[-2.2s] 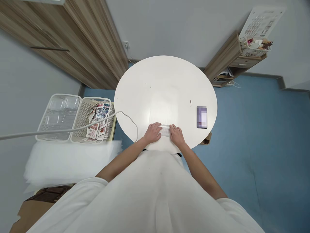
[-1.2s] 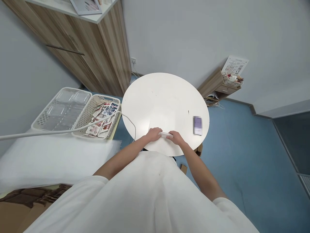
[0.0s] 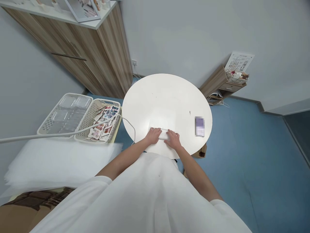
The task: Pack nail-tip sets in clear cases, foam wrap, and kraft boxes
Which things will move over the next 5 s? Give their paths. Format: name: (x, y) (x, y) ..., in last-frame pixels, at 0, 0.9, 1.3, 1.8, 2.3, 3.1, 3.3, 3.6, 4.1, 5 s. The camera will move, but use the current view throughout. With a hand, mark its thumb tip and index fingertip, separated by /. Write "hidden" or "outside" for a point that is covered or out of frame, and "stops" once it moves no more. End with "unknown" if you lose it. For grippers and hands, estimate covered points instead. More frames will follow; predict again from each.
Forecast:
clear case in white foam wrap: (163, 134) (161, 136) (161, 135) (163, 134) (162, 135) (163, 136) (160, 137) stops
left hand: (158, 140)/(162, 134) (153, 134)/(152, 135) (150, 132)/(149, 132) (161, 144)/(164, 136) (162, 148)/(166, 139) (160, 151)/(167, 143) (159, 151)/(164, 142) (153, 145)/(146, 135) (154, 140)/(153, 141) (158, 150)/(161, 145)
right hand: (165, 141)/(166, 134) (170, 138)/(170, 138) (171, 138)/(173, 140) (172, 137)/(176, 134) (171, 138)/(173, 140) (171, 140)/(171, 134) (166, 142)/(167, 133) (165, 142)/(166, 134) (163, 143)/(164, 135) (161, 141)/(162, 135)

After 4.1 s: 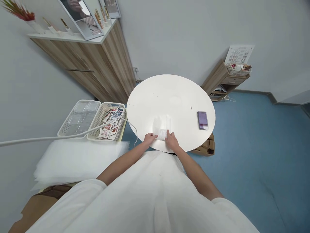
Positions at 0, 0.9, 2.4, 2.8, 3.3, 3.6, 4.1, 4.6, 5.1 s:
clear case in white foam wrap: (162, 133) (163, 132) (162, 135) (163, 132) (163, 130) (163, 131) (158, 131) (138, 121) (137, 117)
left hand: (158, 136)/(157, 138) (162, 145)/(165, 141) (161, 138)/(160, 134) (159, 134)/(158, 131) (159, 135)/(158, 132) (159, 137)/(155, 133) (155, 139)/(153, 132) (136, 129)/(135, 123) (134, 126)/(133, 119)
right hand: (167, 139)/(168, 131) (165, 137)/(166, 132) (165, 136)/(166, 140) (166, 132)/(168, 131) (165, 142)/(166, 133) (165, 141)/(167, 132) (161, 136)/(162, 129) (141, 127)/(144, 121) (138, 125)/(142, 118)

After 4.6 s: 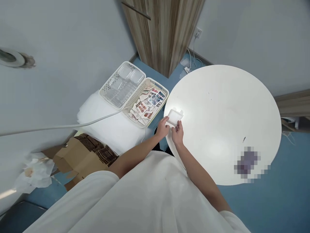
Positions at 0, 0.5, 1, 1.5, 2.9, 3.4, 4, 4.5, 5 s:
brown kraft mailer box: hidden hidden hidden hidden (85, 167) (81, 168) (77, 175) (96, 168) (111, 160)
left hand: (167, 126)/(170, 118) (168, 122)/(171, 113) (165, 130)/(163, 121) (156, 143)/(156, 139) (99, 179)/(102, 176) (90, 183)/(96, 178) (94, 193)/(98, 188) (90, 189)/(88, 184) (97, 176)/(97, 171)
right hand: (174, 128)/(179, 121) (173, 124)/(180, 117) (177, 136)/(184, 128) (172, 149)/(173, 139) (105, 162)/(106, 154) (105, 183)/(106, 175) (101, 172)/(102, 163) (117, 171)/(119, 161) (130, 170)/(134, 162)

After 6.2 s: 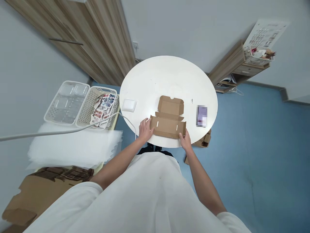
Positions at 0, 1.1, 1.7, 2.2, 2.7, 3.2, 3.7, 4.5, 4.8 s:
brown kraft mailer box: (169, 121) (169, 115) (171, 114) (167, 120) (163, 122) stops
left hand: (154, 128)/(152, 119) (158, 130)/(162, 132) (161, 126)/(164, 110) (159, 132)/(164, 117) (146, 130)/(145, 123) (148, 130)/(149, 125) (149, 127)/(149, 123) (152, 136)/(151, 117) (153, 137)/(156, 117)

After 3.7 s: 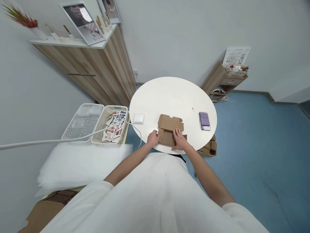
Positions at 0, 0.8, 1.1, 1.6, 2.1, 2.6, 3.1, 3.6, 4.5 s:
brown kraft mailer box: (169, 131) (168, 131) (169, 130) (170, 130) (171, 130) (171, 129) (172, 129) (174, 126) (178, 116)
left hand: (158, 136)/(157, 133) (162, 144)/(159, 127) (163, 145)/(163, 126) (165, 144)/(163, 127) (167, 146)/(164, 129) (167, 145)/(164, 129) (162, 136)/(158, 130) (166, 135)/(165, 129) (171, 128)/(168, 123)
right hand: (170, 149)/(173, 130) (172, 148)/(173, 129) (173, 146)/(175, 129) (186, 137)/(187, 135) (182, 139)/(182, 139) (179, 138)/(181, 139) (180, 137)/(183, 135) (183, 134)/(184, 132) (187, 127)/(187, 123)

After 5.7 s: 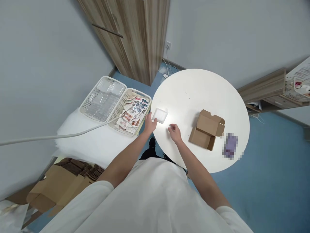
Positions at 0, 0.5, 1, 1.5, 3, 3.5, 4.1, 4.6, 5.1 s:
clear case in white foam wrap: (160, 115) (163, 122) (203, 136) (213, 146) (222, 152) (222, 152) hidden hidden hidden
brown kraft mailer box: (206, 131) (206, 131) (206, 131) (206, 131) (203, 136) (204, 134) (199, 141) stops
left hand: (156, 119)/(152, 112) (159, 124)/(159, 120) (189, 134)/(190, 127) (194, 146)/(197, 139) (193, 120)/(191, 124) (194, 122)/(194, 124) (192, 141)/(188, 135) (188, 145)/(186, 137) (189, 150)/(191, 137)
right hand: (169, 128)/(170, 125) (168, 126)/(169, 123) (199, 138)/(200, 133) (203, 145)/(202, 139) unknown

